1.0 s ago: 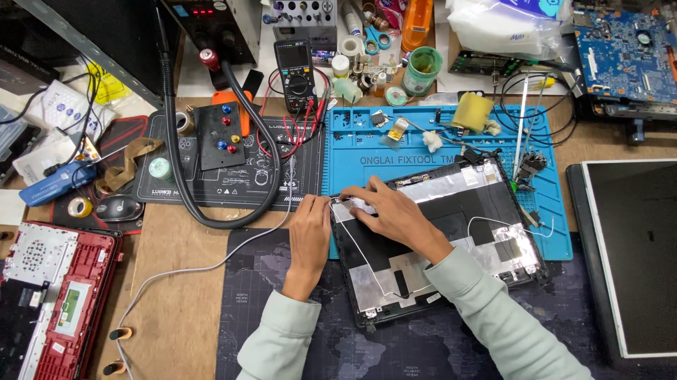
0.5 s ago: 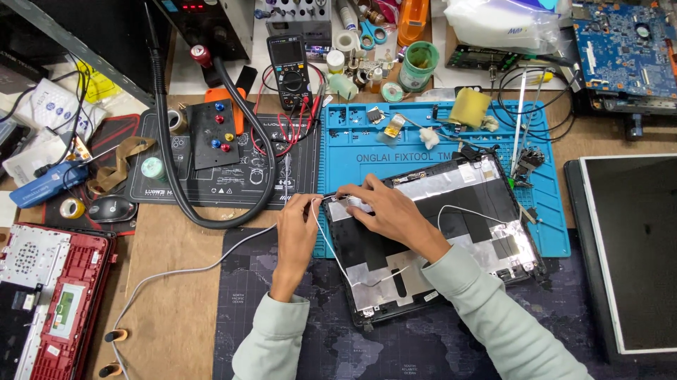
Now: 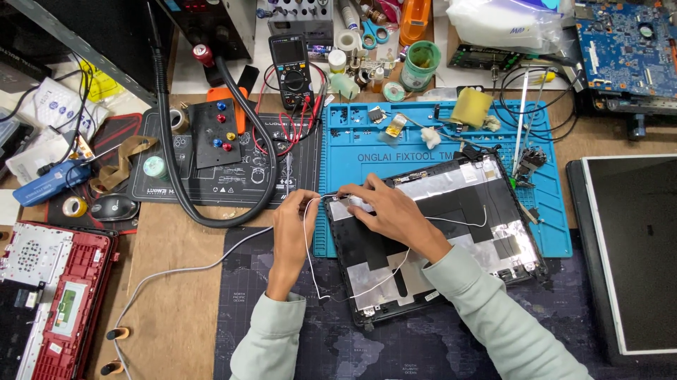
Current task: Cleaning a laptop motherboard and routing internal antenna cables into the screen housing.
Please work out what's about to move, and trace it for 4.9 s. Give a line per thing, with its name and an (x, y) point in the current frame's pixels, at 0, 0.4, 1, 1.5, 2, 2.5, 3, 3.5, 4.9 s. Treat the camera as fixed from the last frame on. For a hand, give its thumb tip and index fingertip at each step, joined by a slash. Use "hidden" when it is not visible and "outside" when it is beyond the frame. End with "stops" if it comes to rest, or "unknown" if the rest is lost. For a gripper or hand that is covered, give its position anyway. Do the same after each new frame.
black laptop screen housing with foil lining: (434, 236) (434, 236) (434, 236) (434, 236) (434, 236) (434, 236) (434, 236) (436, 237) (394, 254)
thin white antenna cable: (351, 298) (349, 294) (361, 265) (358, 285) (344, 293) (331, 287) (345, 268) (390, 262) (354, 262)
left hand: (317, 199)/(321, 199) (318, 196)/(322, 198) (322, 197)/(324, 199) (318, 194)/(323, 198) (322, 198)/(326, 202) (319, 196)/(322, 200) (321, 197)/(325, 202) (331, 209)/(332, 212) (320, 184)/(319, 182)
right hand: (349, 208)/(339, 196) (350, 208)/(339, 195) (350, 208)/(339, 196) (350, 208)/(339, 195) (350, 208)/(339, 196) (349, 207)/(339, 196) (349, 208)/(340, 196) (351, 208)/(341, 197) (388, 161)/(391, 158)

